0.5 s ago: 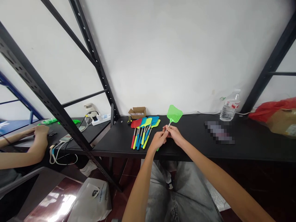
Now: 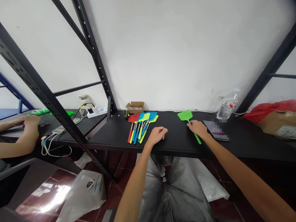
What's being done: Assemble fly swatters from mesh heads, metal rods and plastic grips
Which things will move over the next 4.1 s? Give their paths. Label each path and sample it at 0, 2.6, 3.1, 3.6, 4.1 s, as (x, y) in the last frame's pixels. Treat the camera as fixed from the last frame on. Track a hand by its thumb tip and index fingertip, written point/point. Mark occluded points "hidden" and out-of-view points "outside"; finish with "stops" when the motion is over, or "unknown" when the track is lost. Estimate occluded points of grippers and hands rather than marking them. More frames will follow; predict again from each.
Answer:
blue telescopic fly swatter: (146, 126) (146, 126) (147, 125) (171, 121) (172, 128)
left hand: (167, 130)/(168, 134) (162, 129)/(162, 130) (148, 126)/(147, 126) (167, 128)/(168, 131) (170, 131)/(170, 137)
right hand: (188, 124)/(190, 125) (201, 162)/(201, 164) (180, 137)/(179, 139) (170, 119)/(168, 123) (172, 120)/(171, 124)

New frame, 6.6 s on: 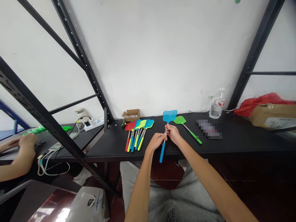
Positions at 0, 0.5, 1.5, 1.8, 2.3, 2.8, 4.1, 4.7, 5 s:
blue telescopic fly swatter: (166, 134) (167, 136) (165, 130) (166, 132) (163, 130) (165, 128) (164, 130) (166, 130) (163, 128)
right hand: (167, 123)/(166, 127) (171, 120)/(170, 124) (164, 126)/(163, 131) (166, 124)/(165, 129) (163, 127)/(161, 132) (164, 126)/(162, 130) (164, 125)/(163, 131) (166, 124)/(163, 128) (163, 127)/(162, 132)

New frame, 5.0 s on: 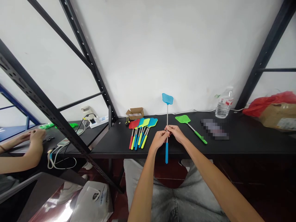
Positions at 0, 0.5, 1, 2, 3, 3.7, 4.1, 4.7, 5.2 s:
blue telescopic fly swatter: (167, 127) (170, 128) (167, 125) (168, 122) (167, 114) (170, 105) (169, 96) (164, 96) (165, 99)
left hand: (170, 132)/(169, 138) (171, 134)/(169, 141) (169, 134)/(169, 139) (170, 134)/(170, 141) (168, 133)/(169, 142) (172, 137)/(171, 147) (173, 138)/(171, 150) stops
right hand: (167, 126)/(165, 130) (170, 123)/(169, 127) (166, 127)/(165, 131) (167, 128)/(166, 131) (165, 116)/(165, 121) (169, 94)/(166, 99) (166, 86)/(166, 90) (162, 91)/(162, 97) (164, 103)/(163, 108)

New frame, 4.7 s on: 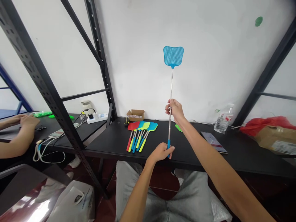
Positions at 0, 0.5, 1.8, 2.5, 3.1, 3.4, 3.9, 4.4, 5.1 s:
blue telescopic fly swatter: (171, 102) (171, 105) (175, 110) (171, 119) (178, 119) (175, 116) (175, 118) (171, 126) (171, 131)
right hand: (170, 97)/(169, 103) (171, 109)/(168, 113) (174, 103)/(169, 109) (169, 122)/(166, 128) (175, 108)/(169, 109) (171, 103)/(170, 103) (180, 101)/(170, 106) (173, 115)/(166, 121) (173, 123)/(167, 128)

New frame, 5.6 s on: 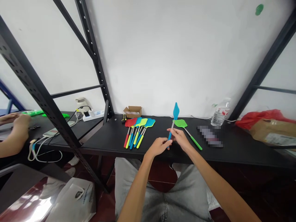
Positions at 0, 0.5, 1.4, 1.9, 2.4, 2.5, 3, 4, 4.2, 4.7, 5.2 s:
blue telescopic fly swatter: (173, 126) (186, 131) stops
blue telescopic fly swatter: (143, 133) (143, 133) (145, 131) (174, 129) (170, 134) (170, 134) (172, 136) (165, 134) (168, 134) (165, 132) (165, 128)
left hand: (171, 140)/(171, 148) (171, 141)/(171, 148) (144, 133)/(143, 133) (169, 133)/(171, 137) (171, 132)/(170, 140) (171, 133)/(170, 142) (174, 137)/(170, 147) (166, 134)/(168, 143) (168, 136)/(168, 144) (165, 134)/(166, 142) (165, 135)/(166, 142)
right hand: (171, 129)/(168, 130) (186, 131)/(188, 131) (174, 134)/(173, 135) (174, 125)/(169, 128) (169, 125)/(166, 129) (170, 125)/(167, 129) (173, 121)/(171, 124) (164, 128)/(161, 131) (166, 131)/(164, 134) (164, 126)/(163, 130) (166, 117)/(165, 120)

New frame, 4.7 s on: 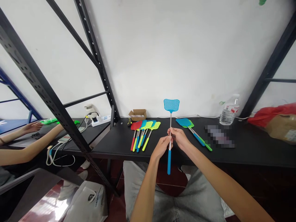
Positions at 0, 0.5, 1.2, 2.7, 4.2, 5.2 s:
blue telescopic fly swatter: (170, 134) (171, 129) (180, 119) (176, 114) (196, 76) (194, 72)
left hand: (171, 136)/(172, 144) (171, 137)/(172, 144) (175, 140)/(174, 148) (173, 136)/(173, 147) (178, 142)/(176, 152) (178, 142)/(175, 152)
right hand: (169, 127)/(168, 132) (170, 119)/(170, 122) (185, 97)/(184, 99) (173, 119)/(171, 121) (196, 73)/(193, 80) (192, 79)/(187, 88)

